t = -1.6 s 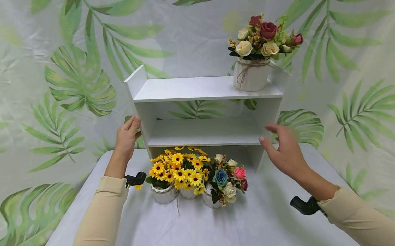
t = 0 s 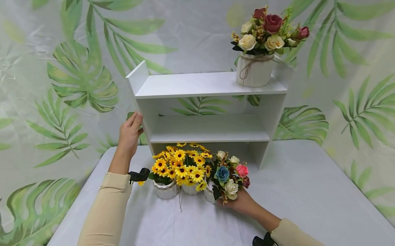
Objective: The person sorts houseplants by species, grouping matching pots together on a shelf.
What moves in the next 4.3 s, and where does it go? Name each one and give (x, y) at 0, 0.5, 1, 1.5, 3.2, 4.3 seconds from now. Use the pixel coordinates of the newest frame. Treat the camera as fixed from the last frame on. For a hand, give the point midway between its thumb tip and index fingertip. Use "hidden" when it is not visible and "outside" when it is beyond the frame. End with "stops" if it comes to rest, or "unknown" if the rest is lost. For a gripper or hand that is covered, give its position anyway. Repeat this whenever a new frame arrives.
white pot of blue, pink and cream roses: (223, 179) (222, 179) (223, 179) hidden hidden (210, 42)

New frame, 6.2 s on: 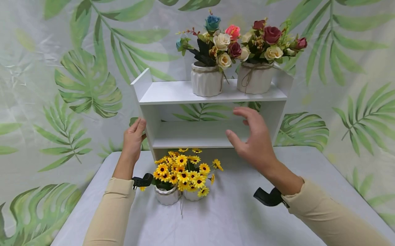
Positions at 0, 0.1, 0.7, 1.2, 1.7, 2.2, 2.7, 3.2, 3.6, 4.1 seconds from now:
white pot of small sunflowers: (193, 176) (193, 176) (193, 176) (193, 176) (193, 176) (193, 175) (198, 176) (224, 176) (240, 165) (245, 151)
right hand: (232, 122) (233, 135) (217, 197) (209, 187) (195, 181) (193, 178) (199, 178) (223, 177) (241, 166) (245, 155)

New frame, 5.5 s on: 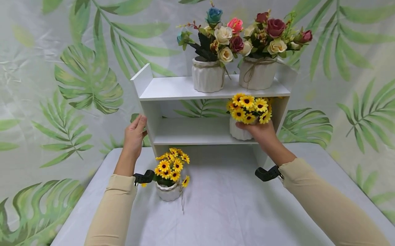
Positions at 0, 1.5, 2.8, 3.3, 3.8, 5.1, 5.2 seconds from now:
white pot of small sunflowers with twine: (169, 178) (169, 178) (169, 178) (169, 177) (169, 177) (209, 179) (211, 176)
right hand: (244, 116) (235, 164) (180, 180) (172, 177) (170, 178) (209, 180) (211, 177)

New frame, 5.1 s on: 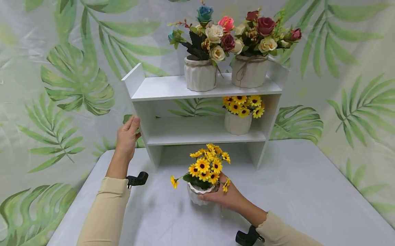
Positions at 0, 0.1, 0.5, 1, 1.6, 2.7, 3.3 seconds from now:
white pot of small sunflowers with twine: (204, 178) (206, 175) (204, 160) (201, 141) (200, 122) (200, 116) (200, 115)
right hand: (204, 179) (206, 176) (206, 163) (202, 144) (200, 125) (199, 118) (211, 126)

